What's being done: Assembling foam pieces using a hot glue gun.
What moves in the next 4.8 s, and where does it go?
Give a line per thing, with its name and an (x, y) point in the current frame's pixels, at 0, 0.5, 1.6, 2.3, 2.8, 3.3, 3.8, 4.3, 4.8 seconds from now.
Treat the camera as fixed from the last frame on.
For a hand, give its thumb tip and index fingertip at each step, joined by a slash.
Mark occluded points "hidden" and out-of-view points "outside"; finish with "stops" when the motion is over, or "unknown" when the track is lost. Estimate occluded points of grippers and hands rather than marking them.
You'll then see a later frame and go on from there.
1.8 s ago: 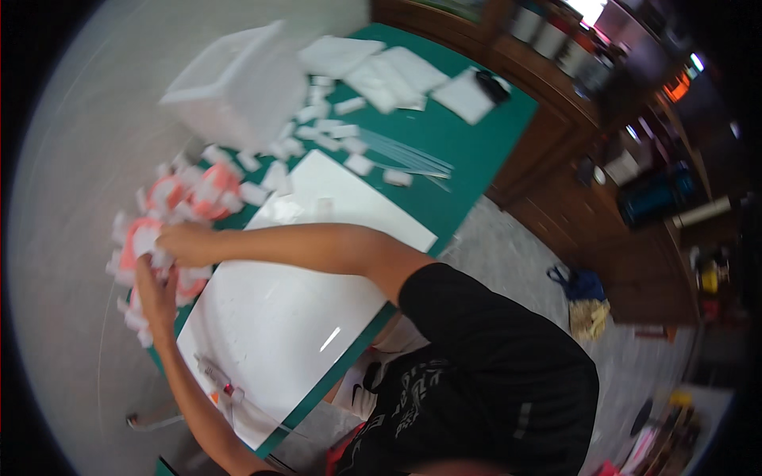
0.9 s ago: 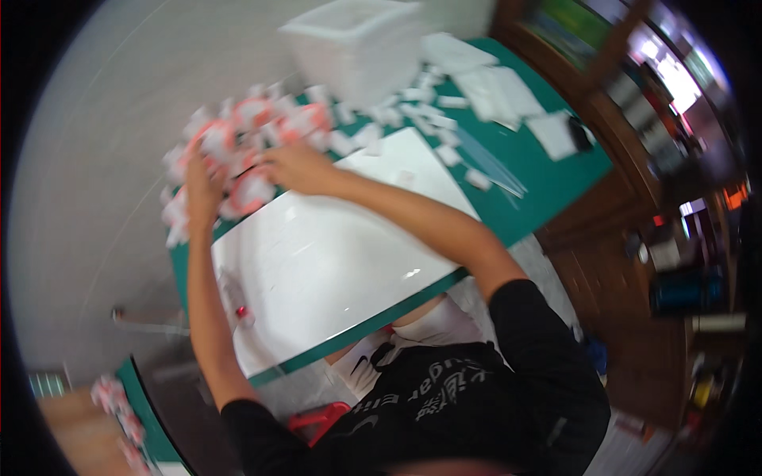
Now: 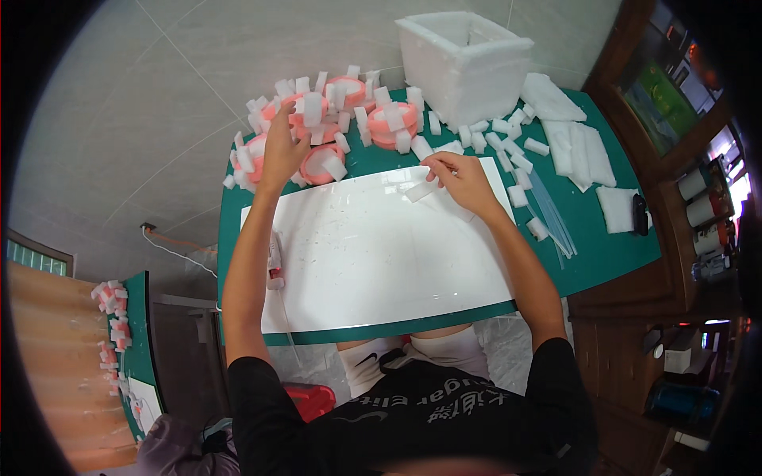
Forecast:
small white foam block: (469, 208) (469, 208) (469, 208) (469, 208) (469, 208) (469, 208) (464, 210) (465, 213) (452, 212)
left hand: (309, 131)/(296, 100) (235, 177)/(235, 168) (225, 213)/(229, 215) (229, 215)/(229, 209) (231, 218)/(231, 217) stops
right hand: (428, 164)/(423, 165) (452, 154)/(455, 160) (507, 157)/(511, 142) (497, 155)/(490, 164) (492, 162)/(490, 161) (483, 172)/(478, 166) (467, 190)/(463, 182) (467, 191)/(463, 186) (451, 194)/(446, 184)

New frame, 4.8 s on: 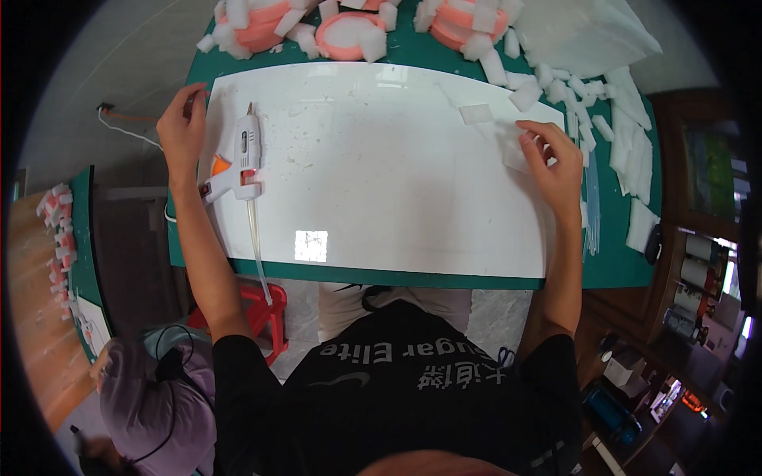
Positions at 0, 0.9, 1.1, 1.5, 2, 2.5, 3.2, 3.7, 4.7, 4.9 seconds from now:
left hand: (194, 93)/(196, 85) (204, 95)/(206, 83) (217, 85)/(220, 76) (213, 85)/(217, 77) (213, 90)/(218, 82) (217, 87)/(220, 79) stops
right hand: (521, 137)/(518, 122) (414, 155)/(413, 150) (421, 154)/(421, 152) (422, 148)/(421, 149) (420, 145)/(420, 147) (419, 153)/(418, 151) (414, 155)/(421, 155) (426, 145)/(422, 140) (435, 138)/(436, 131) (438, 143)/(434, 134)

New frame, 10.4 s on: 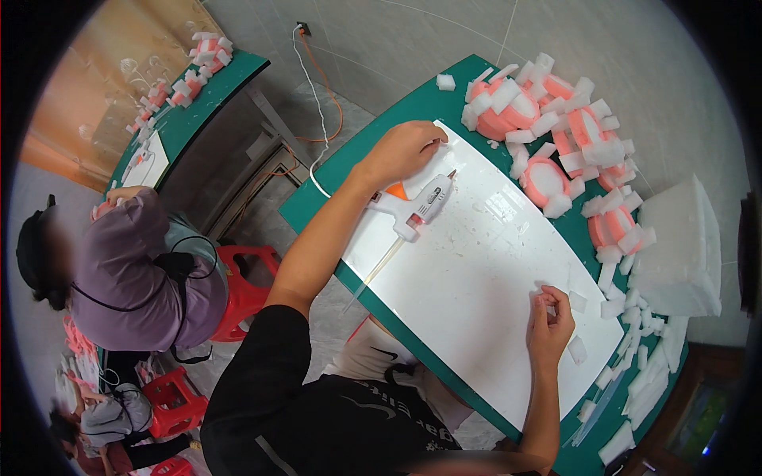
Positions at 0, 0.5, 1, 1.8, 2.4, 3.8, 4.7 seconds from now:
left hand: (438, 143)/(444, 139) (437, 149)/(444, 143) (436, 149)/(443, 143) (431, 150)/(437, 146) (429, 129)/(423, 121) (405, 113)/(407, 107) (409, 116)/(411, 111)
right hand: (539, 296)/(540, 288) (535, 298)/(536, 295) (534, 298)/(534, 296) (531, 300)/(530, 297) (523, 287)/(524, 287) (520, 283)/(521, 283) (519, 284)/(516, 281)

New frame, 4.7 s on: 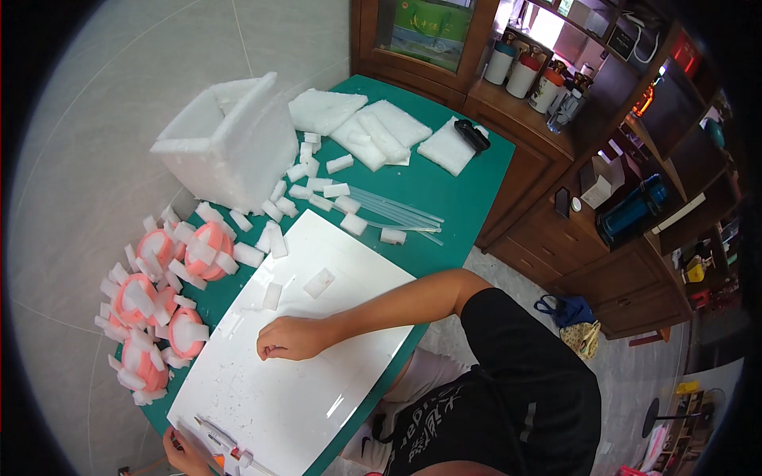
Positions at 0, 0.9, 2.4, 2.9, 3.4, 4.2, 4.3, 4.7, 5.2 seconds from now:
right hand: (270, 357)/(269, 358) (269, 357)/(270, 359) (284, 367)/(281, 366) (278, 363)/(275, 365) stops

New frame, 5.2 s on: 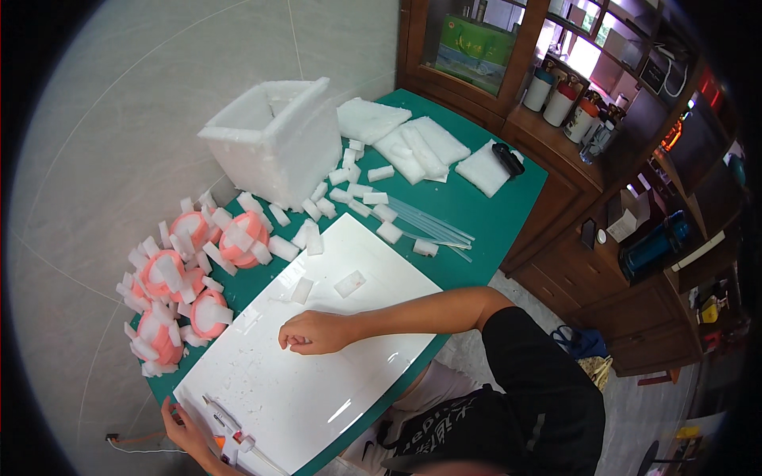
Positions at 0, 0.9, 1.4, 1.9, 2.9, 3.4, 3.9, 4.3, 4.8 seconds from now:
left hand: (176, 407)/(167, 397) (173, 432)/(164, 423) outside outside (160, 425)/(160, 421) (158, 405)/(159, 402) (164, 402)/(162, 399) (170, 408)/(167, 404) (170, 405)/(167, 402)
right hand: (296, 349)/(290, 346) (293, 341)/(288, 340) (288, 326)/(284, 327) (284, 327)/(277, 326) (285, 336)/(292, 328) (295, 341)/(298, 332) (304, 344)/(308, 332) (302, 340)/(301, 337) (299, 328)/(291, 330)

